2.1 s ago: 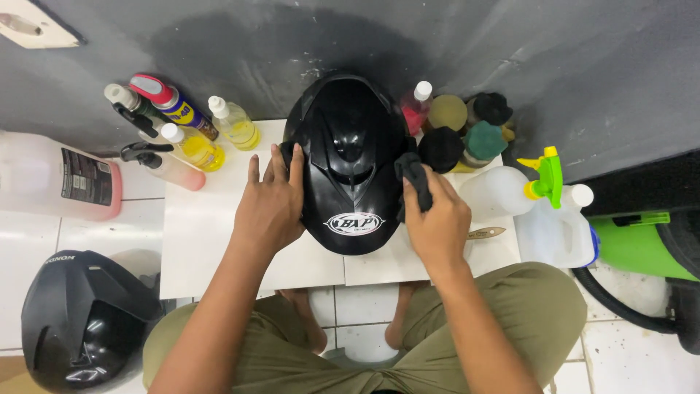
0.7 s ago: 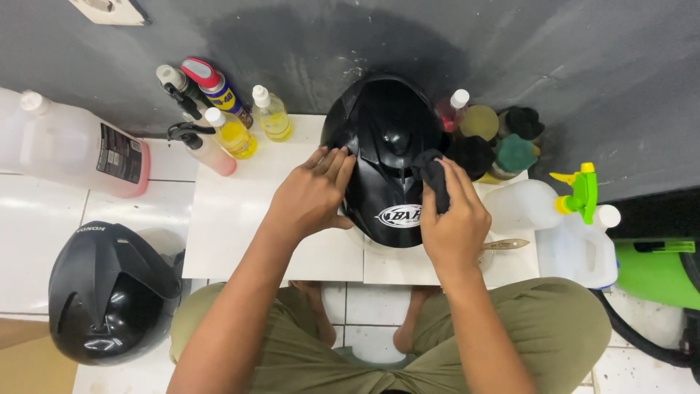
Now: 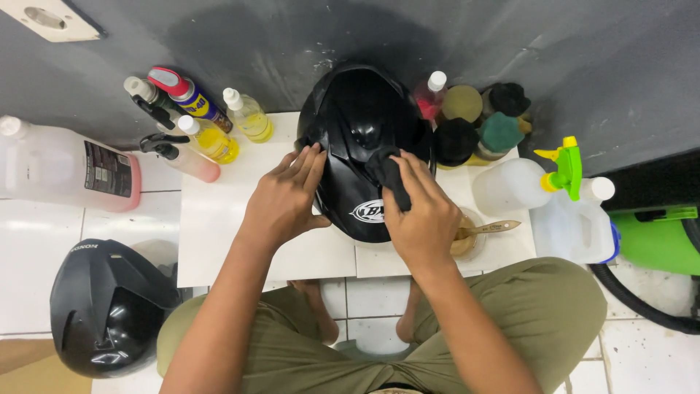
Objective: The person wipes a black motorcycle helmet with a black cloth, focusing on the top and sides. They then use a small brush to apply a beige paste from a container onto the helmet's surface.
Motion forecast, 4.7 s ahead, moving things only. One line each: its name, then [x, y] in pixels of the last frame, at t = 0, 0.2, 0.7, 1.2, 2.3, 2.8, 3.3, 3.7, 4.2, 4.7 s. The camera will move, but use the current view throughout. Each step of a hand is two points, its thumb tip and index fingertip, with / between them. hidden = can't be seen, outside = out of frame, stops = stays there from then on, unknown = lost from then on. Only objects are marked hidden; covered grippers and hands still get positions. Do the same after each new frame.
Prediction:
black cloth: [388, 175] [384, 214] [402, 152] [390, 151] [382, 177] [349, 175] [333, 168] [328, 97] [341, 203] [341, 220]
right hand: [386, 180]/[392, 159] [379, 217]/[379, 194] [397, 159]/[408, 136] [387, 161]/[394, 135] [380, 190]/[381, 158] [355, 179]/[347, 154] [341, 180]/[337, 151] [325, 123]/[329, 96] [346, 206]/[338, 183] [352, 229]/[337, 205]

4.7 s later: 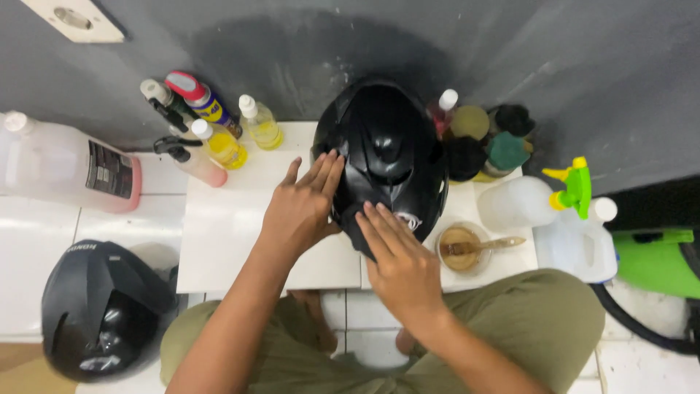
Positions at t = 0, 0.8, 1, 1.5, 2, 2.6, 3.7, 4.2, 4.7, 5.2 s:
black cloth: [359, 230] [376, 230] [361, 225] [351, 198] [342, 194] [333, 182] [344, 217] [354, 206] [326, 167] [321, 188]
left hand: [335, 221]/[343, 157] [339, 226]/[341, 157] [336, 220]/[340, 157] [335, 221]/[343, 155] [333, 227]/[341, 155] [324, 213]/[331, 151] [327, 220]/[334, 153] [373, 247]/[348, 192] [323, 180]/[314, 152] [336, 188]/[316, 171]
right hand: [369, 240]/[356, 215] [400, 241]/[374, 212] [369, 231]/[359, 208] [359, 205]/[348, 182] [356, 195]/[343, 172] [345, 188]/[334, 163] [361, 227]/[345, 202] [365, 244]/[375, 180] [381, 218]/[375, 188] [381, 214]/[376, 187]

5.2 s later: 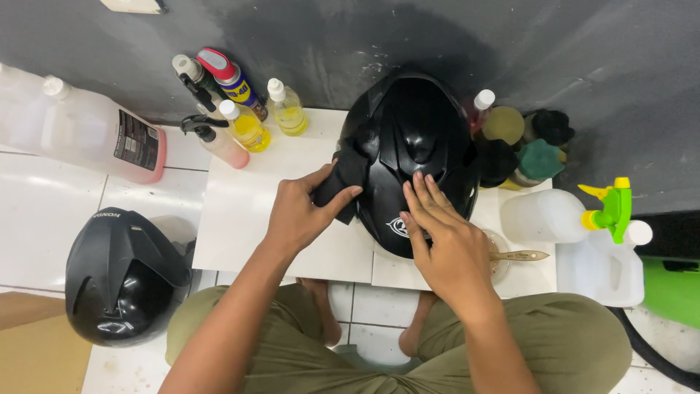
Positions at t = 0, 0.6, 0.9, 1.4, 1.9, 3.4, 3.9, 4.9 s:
black helmet with white BXP logo: [409, 160] [409, 162] [409, 162] [406, 163] [408, 163] [425, 177] [416, 166] [396, 174]
black cloth: [343, 182] [331, 186] [332, 157] [342, 193] [324, 158] [409, 237] [445, 231] [459, 225]
left hand: [359, 183]/[340, 163] [341, 181]/[332, 179] [341, 155]/[333, 145] [350, 194]/[339, 182] [331, 153]/[324, 150] [356, 236]/[390, 189] [370, 236]/[411, 197] [358, 233]/[381, 172]
right hand: [404, 215]/[401, 187] [403, 215]/[401, 186] [401, 215]/[400, 186] [399, 214]/[400, 186] [401, 216]/[400, 188] [394, 237]/[403, 219] [437, 232]/[451, 213] [462, 228]/[479, 211]

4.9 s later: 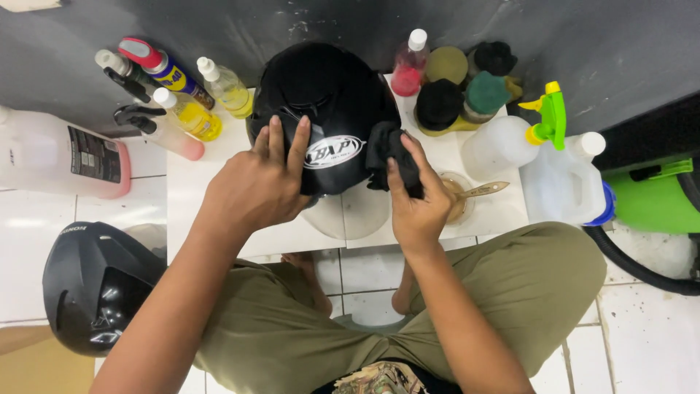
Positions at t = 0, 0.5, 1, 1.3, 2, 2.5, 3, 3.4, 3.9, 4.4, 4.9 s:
black cloth: [390, 156] [348, 200] [398, 186] [401, 171] [400, 172] [380, 202] [402, 182] [390, 186] [391, 203] [403, 177] [403, 162]
left hand: [302, 189]/[306, 120] [302, 180]/[308, 110] [304, 181]/[314, 115] [302, 181]/[308, 120] [298, 174]/[308, 123] [304, 174]/[312, 122] [302, 173]/[308, 120] [300, 188]/[300, 123] [308, 176]/[313, 122] [306, 178]/[313, 125] [300, 177]/[305, 121]
right hand: [394, 160]/[406, 138] [349, 202]/[351, 189] [387, 171]/[400, 154] [388, 157]/[399, 143] [391, 161]/[401, 147] [377, 197]/[387, 185] [404, 177]/[413, 166] [381, 175]/[391, 162] [393, 203]/[404, 191] [408, 174]/[414, 161] [404, 156]/[409, 142]

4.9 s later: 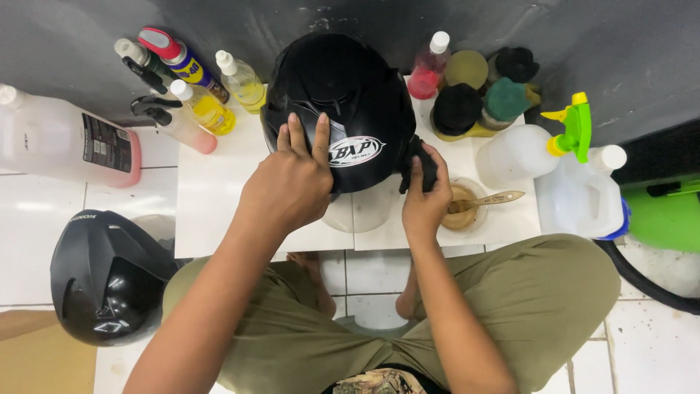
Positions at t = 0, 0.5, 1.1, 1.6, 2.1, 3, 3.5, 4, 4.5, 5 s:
black cloth: [419, 165] [400, 196] [382, 194] [393, 191] [363, 222] [397, 197] [374, 210] [367, 190] [391, 182] [382, 199]
left hand: [314, 176]/[322, 119] [316, 174]/[327, 119] [331, 172]/[336, 116] [333, 168]/[336, 111] [332, 168]/[337, 107] [338, 168]/[348, 113] [328, 165]/[335, 107] [332, 171]/[333, 104] [333, 171]/[333, 110] [335, 168]/[335, 104]
right hand: [419, 159]/[426, 145] [401, 192]/[410, 179] [372, 178]/[382, 165] [393, 185]/[404, 171] [371, 225]/[361, 223] [398, 199]/[409, 185] [377, 216]/[381, 206] [367, 185]/[368, 173] [383, 167]/[392, 150] [385, 204]/[390, 192]

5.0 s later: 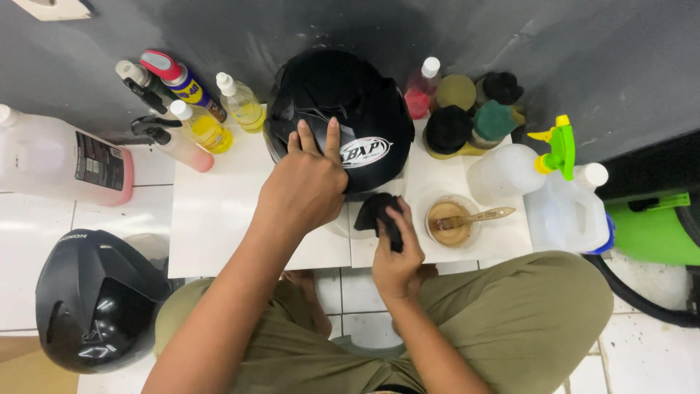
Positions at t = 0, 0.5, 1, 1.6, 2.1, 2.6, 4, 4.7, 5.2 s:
black helmet with white BXP logo: [339, 123] [341, 122] [339, 125] [338, 124] [336, 126] [342, 124] [335, 126] [338, 133] [332, 147]
black cloth: [380, 216] [357, 230] [373, 207] [360, 210] [387, 201] [380, 220] [336, 216] [376, 217] [362, 234]
left hand: [334, 186]/[335, 124] [333, 185]/[334, 123] [329, 189]/[331, 125] [326, 191]/[327, 125] [328, 192]/[329, 125] [330, 194]/[330, 124] [325, 197]/[336, 127] [329, 207]/[340, 143] [309, 218]/[326, 163]
right hand: [383, 220]/[388, 208] [364, 237]/[356, 231] [371, 197]/[371, 185] [369, 215]/[367, 204] [380, 188]/[393, 169] [383, 224]/[394, 208] [347, 212]/[329, 208] [390, 212]/[387, 200] [362, 227]/[367, 212]

